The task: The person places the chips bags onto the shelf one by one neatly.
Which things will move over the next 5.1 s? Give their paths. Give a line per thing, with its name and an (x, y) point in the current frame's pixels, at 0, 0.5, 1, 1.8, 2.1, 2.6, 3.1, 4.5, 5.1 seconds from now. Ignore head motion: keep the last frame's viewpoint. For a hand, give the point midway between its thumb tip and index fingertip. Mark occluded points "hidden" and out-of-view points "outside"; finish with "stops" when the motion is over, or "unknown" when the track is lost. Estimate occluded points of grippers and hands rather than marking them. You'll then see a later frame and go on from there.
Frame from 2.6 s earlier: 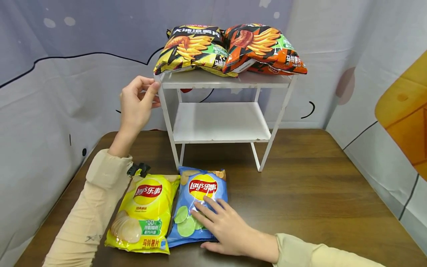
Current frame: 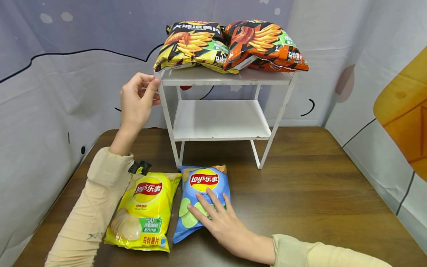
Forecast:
blue Lay's chips bag: (202, 201) (207, 200) (210, 199) (212, 190) (214, 180) (212, 150) (205, 129) (197, 112) (196, 112)
right hand: (200, 211) (206, 209) (208, 206) (213, 204) (212, 194) (210, 164) (206, 141) (193, 119) (192, 123)

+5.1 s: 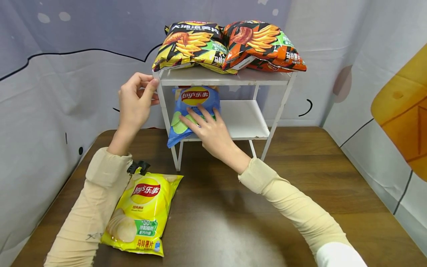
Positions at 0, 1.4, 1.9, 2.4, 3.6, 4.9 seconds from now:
right hand: (191, 123) (187, 127) (188, 136) (188, 154) (155, 223) (140, 243)

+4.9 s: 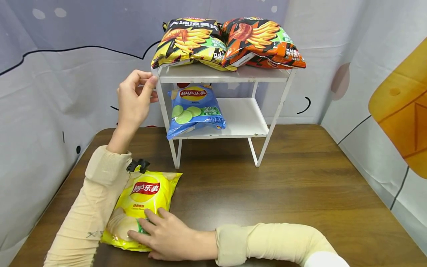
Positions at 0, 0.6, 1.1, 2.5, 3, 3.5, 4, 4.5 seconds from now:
yellow Lay's chips bag: (141, 210) (143, 208) (144, 207) (161, 209) (170, 212) (182, 213) (196, 209) (210, 204)
right hand: (140, 242) (139, 236) (141, 224) (158, 220) (168, 223) (183, 222) (200, 220) (214, 218)

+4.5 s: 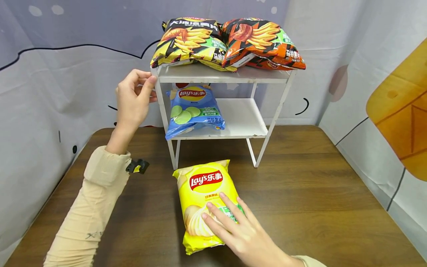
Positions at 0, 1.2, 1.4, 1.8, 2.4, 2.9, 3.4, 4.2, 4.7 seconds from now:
yellow Lay's chips bag: (209, 205) (247, 157) (248, 146) (247, 121) (246, 108) (241, 104) (242, 103) (240, 109) hidden
right hand: (213, 220) (256, 175) (257, 165) (256, 135) (254, 116) (250, 108) (248, 106) (248, 118) unknown

